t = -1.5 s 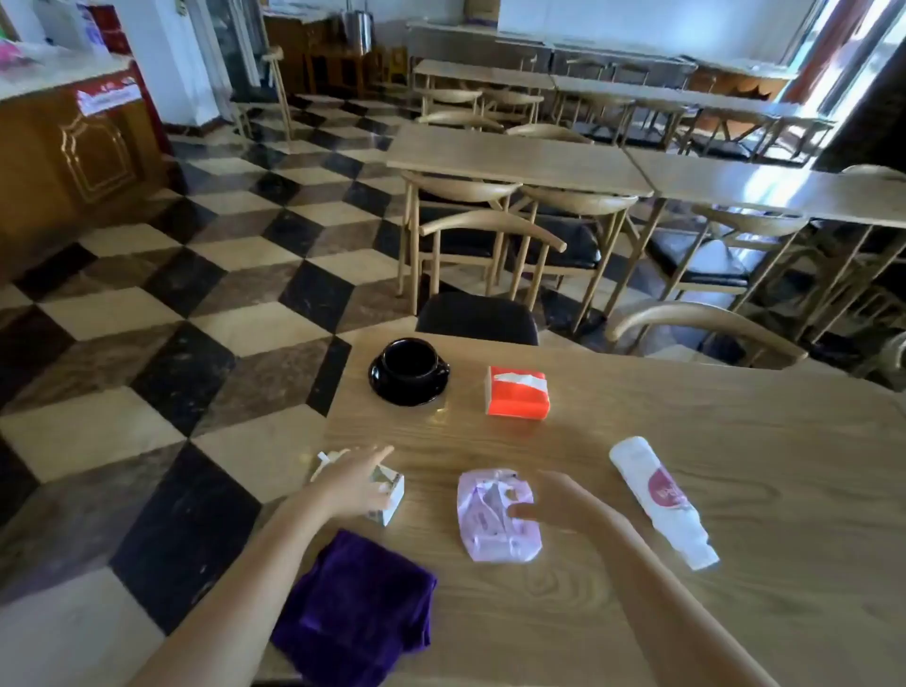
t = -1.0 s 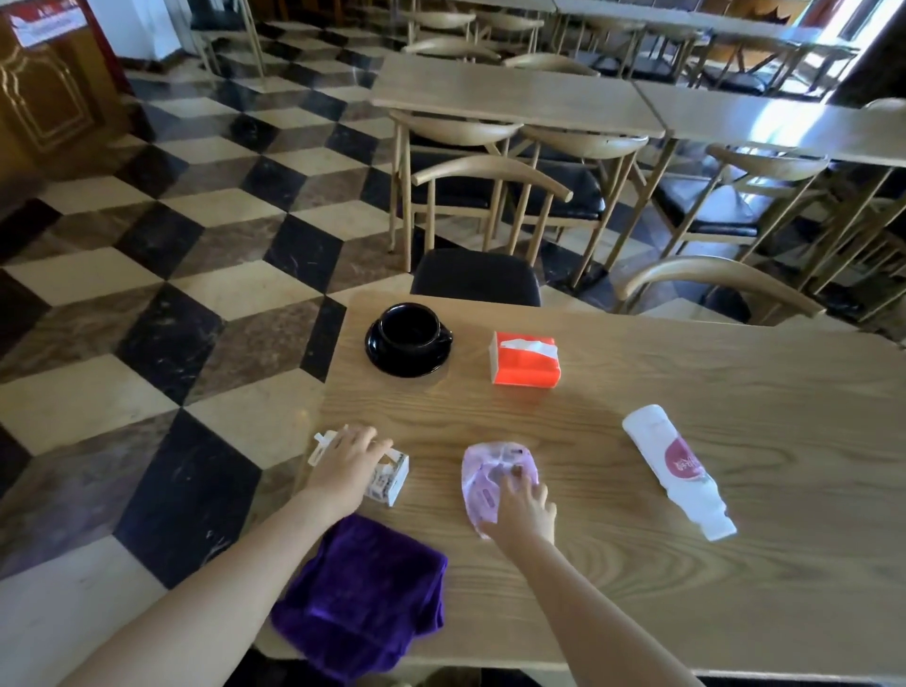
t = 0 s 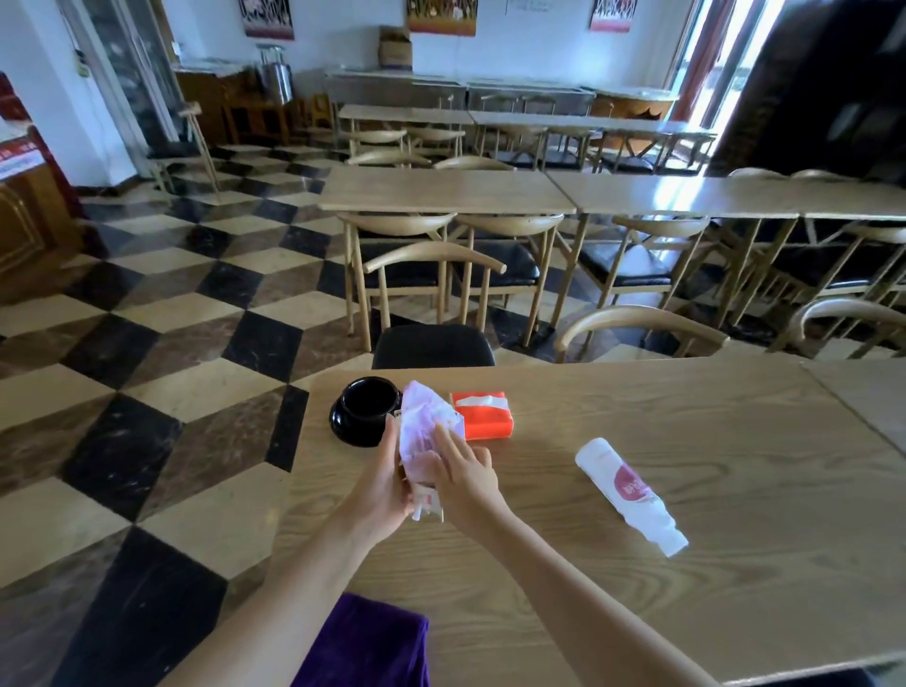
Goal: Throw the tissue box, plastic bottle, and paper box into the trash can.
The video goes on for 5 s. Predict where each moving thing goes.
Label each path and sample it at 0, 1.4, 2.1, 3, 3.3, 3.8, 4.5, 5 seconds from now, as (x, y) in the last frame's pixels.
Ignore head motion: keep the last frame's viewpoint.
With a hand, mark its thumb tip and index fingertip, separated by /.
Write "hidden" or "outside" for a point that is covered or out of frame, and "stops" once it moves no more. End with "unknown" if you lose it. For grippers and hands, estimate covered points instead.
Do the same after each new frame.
small white paper carton: (422, 499) (523, 430) (478, 441) outside outside outside outside hidden
pink plastic tissue wrapper: (428, 428) (526, 383) (459, 395) outside outside outside outside hidden
white plastic bottle with pink label: (628, 493) (630, 493) (512, 379) outside outside outside outside outside
left hand: (398, 413)/(455, 427) (516, 378)/(510, 377) (468, 387)/(476, 397) outside outside outside outside outside
right hand: (432, 452)/(430, 418) (600, 495)/(611, 476) (475, 361)/(476, 368) outside outside outside outside outside

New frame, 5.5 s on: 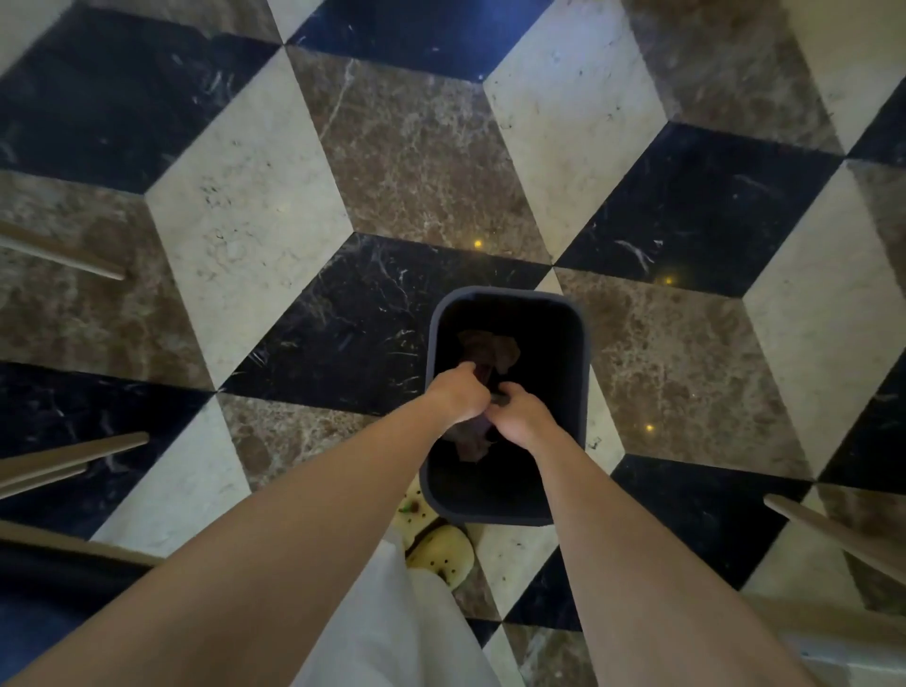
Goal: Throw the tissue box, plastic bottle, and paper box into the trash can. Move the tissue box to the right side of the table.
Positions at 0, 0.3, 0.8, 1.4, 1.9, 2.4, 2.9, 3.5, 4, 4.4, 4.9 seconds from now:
left hand: (480, 391)/(472, 369) (474, 360)/(466, 354) unknown
right hand: (486, 403)/(497, 387) (519, 394)/(543, 348) unknown

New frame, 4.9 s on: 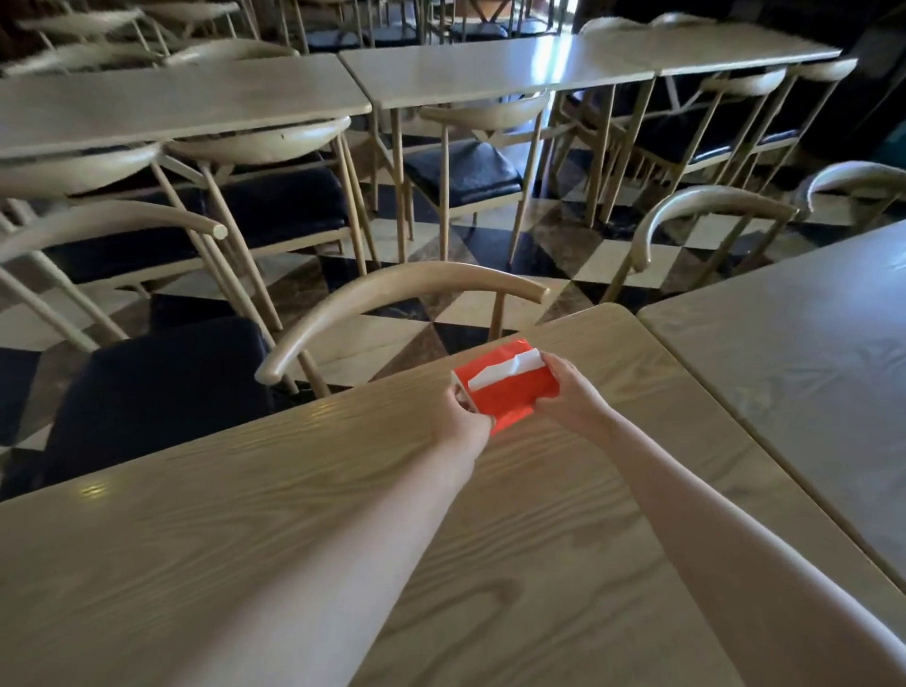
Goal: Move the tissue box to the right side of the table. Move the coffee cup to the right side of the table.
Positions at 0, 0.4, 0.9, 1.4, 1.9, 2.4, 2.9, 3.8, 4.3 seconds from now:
black coffee cup with saucer: outside outside outside outside outside outside outside (56, 549) (441, 469)
left hand: (493, 413)/(470, 383) (477, 414)/(462, 380) (366, 440)/(367, 398) outside outside outside outside outside (359, 520)/(353, 468)
right hand: (535, 402)/(540, 351) (519, 416)/(531, 357) (452, 400)/(457, 336) outside/(44, 475) outside outside outside (141, 542)/(106, 513) (502, 475)/(476, 438)

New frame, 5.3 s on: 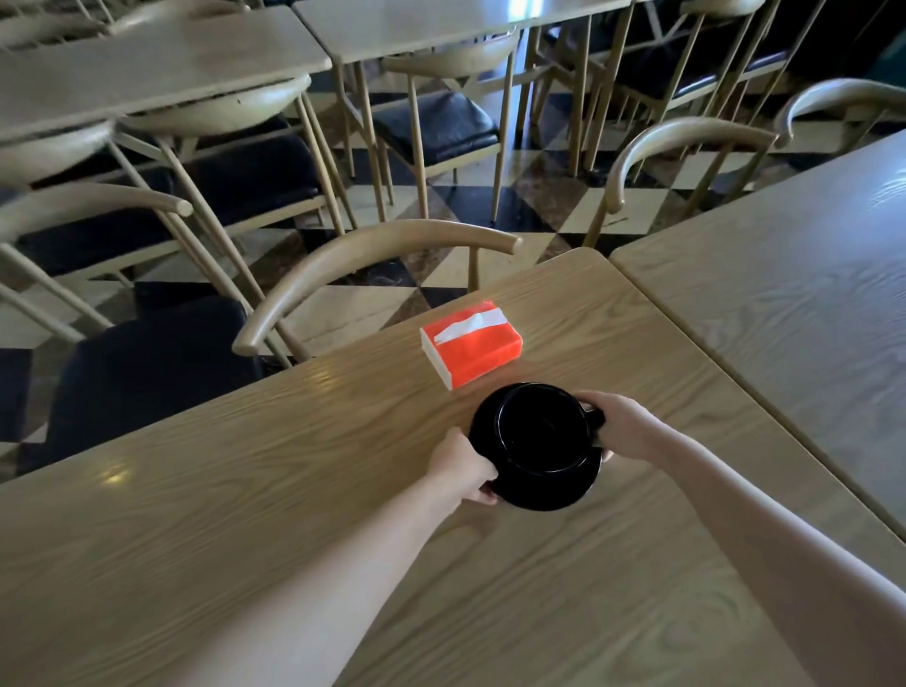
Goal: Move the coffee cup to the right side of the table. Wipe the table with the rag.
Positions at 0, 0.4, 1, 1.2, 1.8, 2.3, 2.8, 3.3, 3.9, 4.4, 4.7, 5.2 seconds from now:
purple rag: outside outside outside outside outside outside outside outside outside outside (27, 642) outside
left hand: (491, 479)/(476, 448) (483, 454)/(467, 434) (411, 448)/(405, 404) (303, 505)/(306, 443) outside outside outside outside outside outside outside outside
right hand: (596, 434)/(552, 407) (598, 436)/(561, 409) (563, 429)/(558, 394) (442, 484)/(453, 418) outside outside outside outside outside outside outside outside

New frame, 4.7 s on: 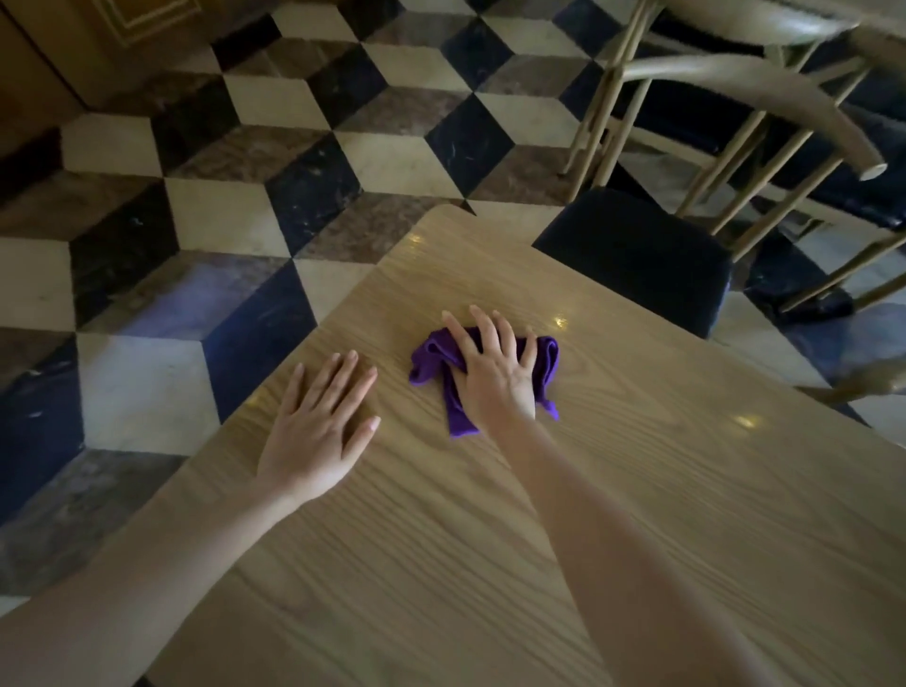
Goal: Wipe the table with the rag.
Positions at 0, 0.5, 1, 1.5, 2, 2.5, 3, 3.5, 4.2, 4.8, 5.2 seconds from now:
purple rag: (483, 374) (436, 256) (583, 308) (730, 418) (456, 291) (632, 426) (661, 529) (366, 385) (591, 606) (384, 491) (304, 552)
left hand: (372, 416)/(366, 371) (375, 415)/(368, 370) (375, 418)/(368, 371) (375, 416)/(367, 370) (375, 417)/(369, 368) (372, 419)/(368, 365) (371, 418)/(368, 362) (219, 529)/(227, 462) (211, 537)/(216, 463) (209, 537)/(222, 461) (162, 604)/(180, 516)
right hand: (450, 362)/(451, 312) (401, 244)/(403, 207) (558, 288)/(567, 255) (702, 379)/(726, 358) (421, 281)/(435, 252) (604, 418)/(620, 379) (627, 494)/(660, 471) (322, 385)/(345, 344) (551, 608)/(579, 558) (332, 487)/(364, 443) (271, 591)/(255, 529)

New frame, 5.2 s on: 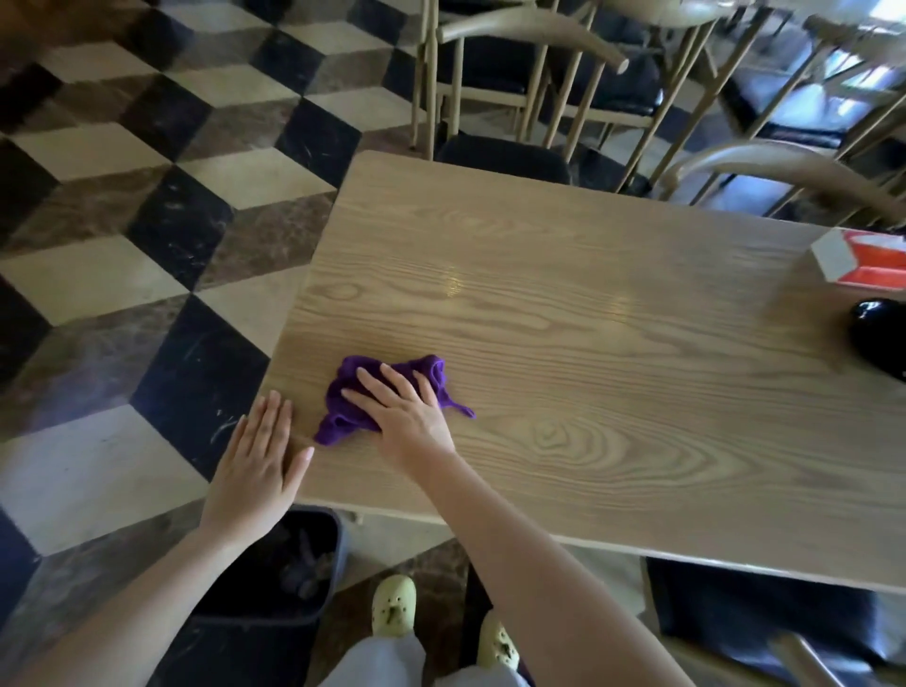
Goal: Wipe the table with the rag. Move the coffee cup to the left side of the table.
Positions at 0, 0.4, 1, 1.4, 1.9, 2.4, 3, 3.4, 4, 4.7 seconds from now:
black coffee cup with saucer: (882, 336) (882, 336) (882, 336) (882, 336) (882, 336) (882, 336) (882, 336) (882, 336) (878, 352) (820, 296)
purple rag: (386, 397) (596, 440) (367, 441) (285, 443) (291, 447) (315, 436) hidden hidden hidden hidden
left hand: (314, 443)/(278, 416) (308, 445)/(275, 398) (276, 416)/(282, 394) (262, 406)/(254, 392) (278, 418)/(273, 404) (318, 366)/(312, 346) (756, 286)/(740, 282) (845, 312)/(823, 292) (862, 337)/(857, 308) (797, 290)/(796, 244)
right hand: (378, 425)/(346, 390) (575, 466)/(568, 416) (330, 461)/(333, 412) (302, 434)/(315, 377) (342, 431)/(341, 425) (424, 390)/(414, 384) (828, 364)/(798, 366) unknown

